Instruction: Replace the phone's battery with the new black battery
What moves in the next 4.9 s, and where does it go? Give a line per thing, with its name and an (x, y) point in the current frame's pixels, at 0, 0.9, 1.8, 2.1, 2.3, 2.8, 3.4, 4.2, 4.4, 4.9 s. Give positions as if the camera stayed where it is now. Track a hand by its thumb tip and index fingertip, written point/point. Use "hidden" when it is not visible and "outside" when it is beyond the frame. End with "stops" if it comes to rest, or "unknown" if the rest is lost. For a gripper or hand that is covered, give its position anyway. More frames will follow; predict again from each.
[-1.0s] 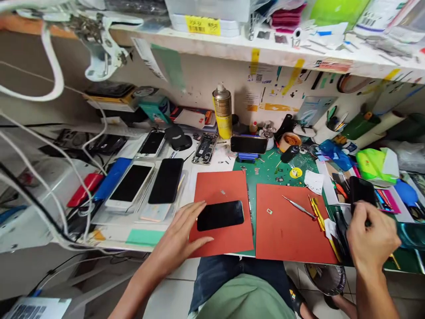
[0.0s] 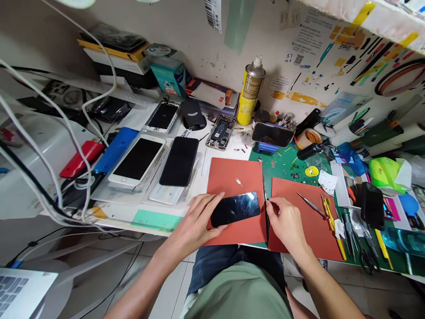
left hand: (222, 220)/(225, 193) (227, 227)/(231, 200) (226, 226)/(231, 197) (225, 219)/(230, 196) (223, 211)/(231, 194) (223, 204)/(231, 193) (226, 226)/(232, 202) stops
right hand: (270, 203)/(265, 205) (259, 220)/(249, 194) (263, 222)/(256, 194) (289, 215)/(286, 215) (290, 223)/(287, 224) (250, 219)/(242, 215) (275, 223)/(275, 217) (259, 222)/(262, 202) (262, 225)/(267, 206) (259, 224)/(260, 195)

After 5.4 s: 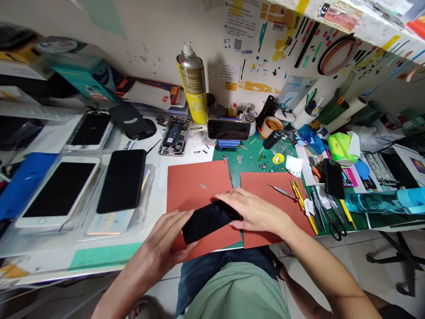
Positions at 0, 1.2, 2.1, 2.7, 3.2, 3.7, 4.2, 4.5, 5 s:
black smartphone with loose screen: (210, 221) (210, 222) (207, 224) (204, 222) stops
left hand: (192, 235)/(193, 212) (194, 245)/(192, 212) (185, 231)/(191, 208) (181, 219)/(190, 202) stops
right hand: (231, 223)/(212, 197) (234, 223)/(220, 198) (245, 226)/(242, 227) (230, 231)/(223, 226) (212, 220)/(202, 219) (212, 223)/(202, 219) (210, 215)/(204, 217) stops

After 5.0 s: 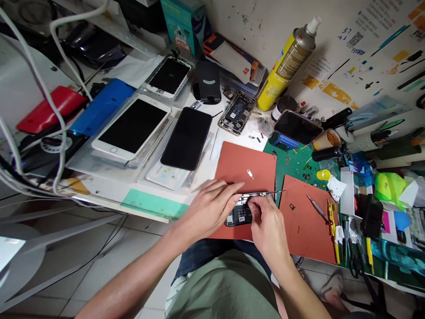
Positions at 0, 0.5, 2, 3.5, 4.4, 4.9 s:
black phone battery: (242, 215) (242, 215) (243, 212) hidden hidden (316, 221)
right hand: (256, 205)/(248, 205) (264, 223)/(262, 210) (262, 210)/(261, 224) (305, 202)/(297, 202) (302, 193)/(295, 193) (336, 204)/(328, 203)

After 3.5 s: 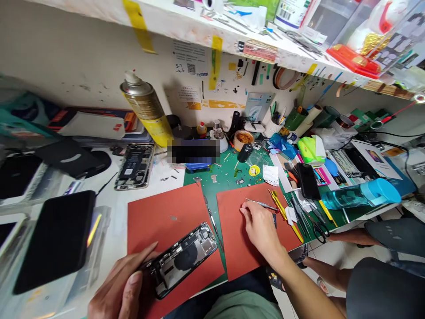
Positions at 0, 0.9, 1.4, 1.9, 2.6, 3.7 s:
right hand: (247, 209)/(240, 214) (238, 204)/(236, 206) (270, 195)/(267, 196) (265, 199)/(264, 198) (209, 259)/(177, 240) (238, 250)/(236, 251)

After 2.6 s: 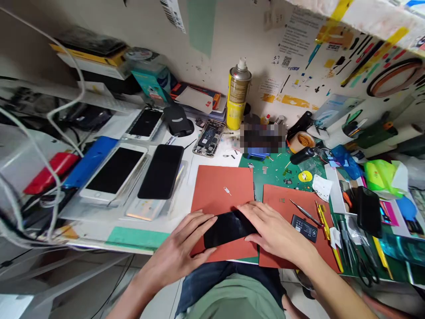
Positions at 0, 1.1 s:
left hand: (210, 243)/(218, 219) (204, 224)/(217, 210)
right hand: (249, 236)/(233, 207) (280, 241)/(277, 240)

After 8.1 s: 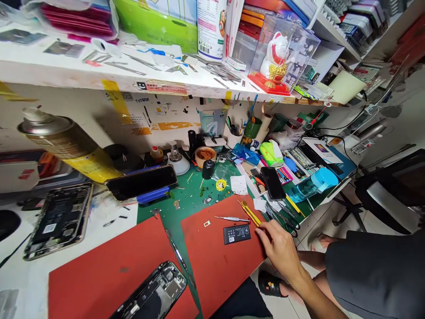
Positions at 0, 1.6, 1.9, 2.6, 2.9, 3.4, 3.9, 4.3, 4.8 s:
black tweezers: hidden (275, 217) (271, 215) (271, 249) (243, 257) outside (169, 308) (161, 312) (160, 309)
right hand: (260, 229)/(256, 233) (283, 226)/(279, 229) (278, 225)/(275, 231) (282, 251)/(282, 245) (245, 258)/(247, 257) outside (178, 312)/outside (168, 313)/outside outside

